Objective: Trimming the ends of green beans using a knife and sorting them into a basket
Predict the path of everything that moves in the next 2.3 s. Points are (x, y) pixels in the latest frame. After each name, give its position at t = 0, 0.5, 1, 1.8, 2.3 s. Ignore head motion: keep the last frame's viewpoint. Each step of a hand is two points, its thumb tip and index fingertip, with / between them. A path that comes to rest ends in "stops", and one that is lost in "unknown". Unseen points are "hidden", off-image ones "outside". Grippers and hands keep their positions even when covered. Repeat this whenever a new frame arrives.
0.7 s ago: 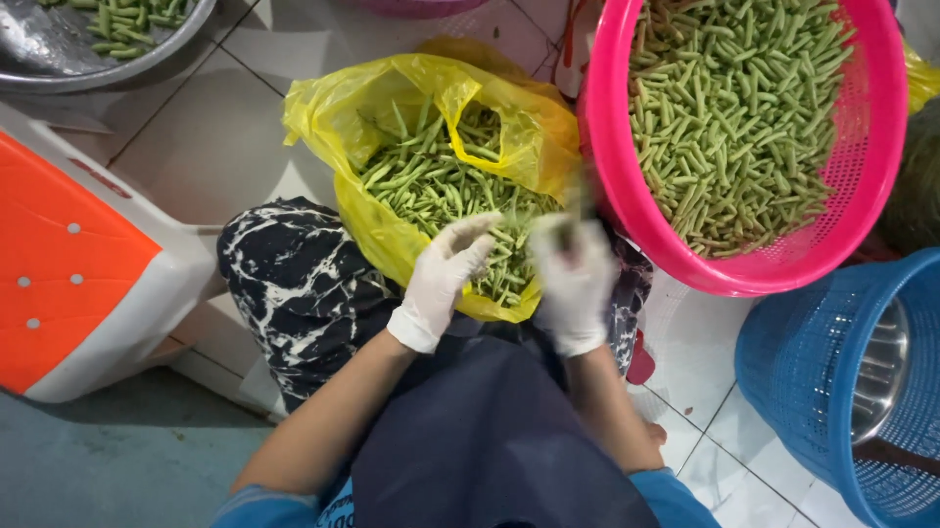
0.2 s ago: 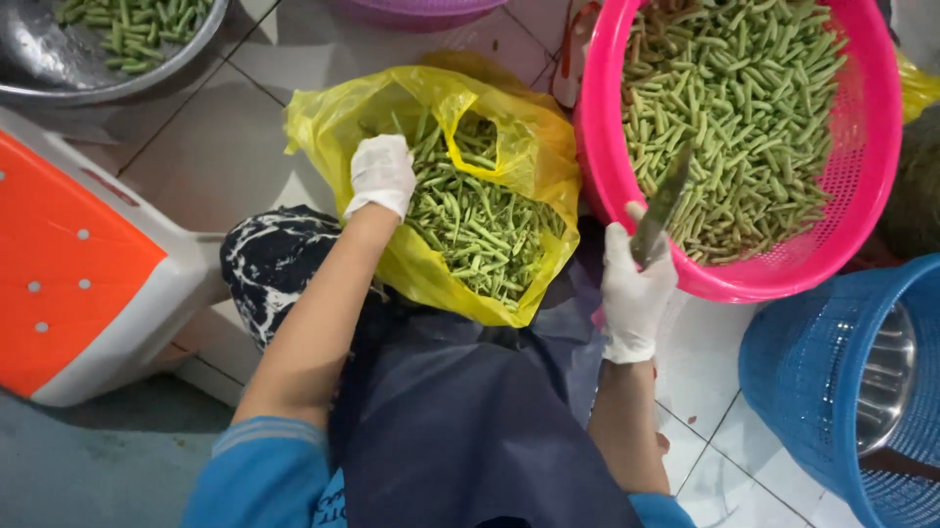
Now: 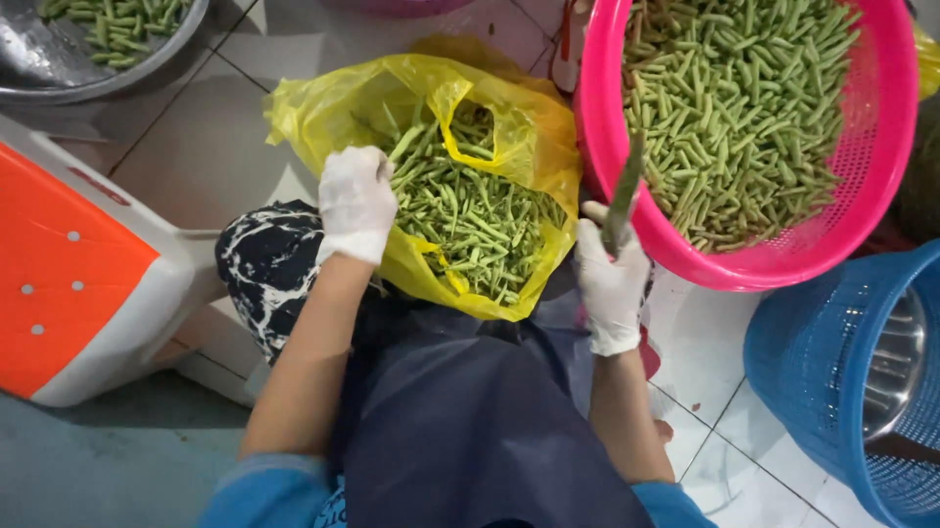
knife with pink handle: (618, 217) (546, 200) (525, 217) (529, 220) (512, 219)
left hand: (387, 170)/(384, 173) (469, 266)/(464, 242) (482, 257)/(472, 246) (472, 244)/(469, 241) (493, 258)/(498, 237)
right hand: (578, 225)/(586, 205) (502, 198)/(505, 207) (496, 230)/(500, 227) (542, 224)/(523, 195) (528, 224)/(493, 232)

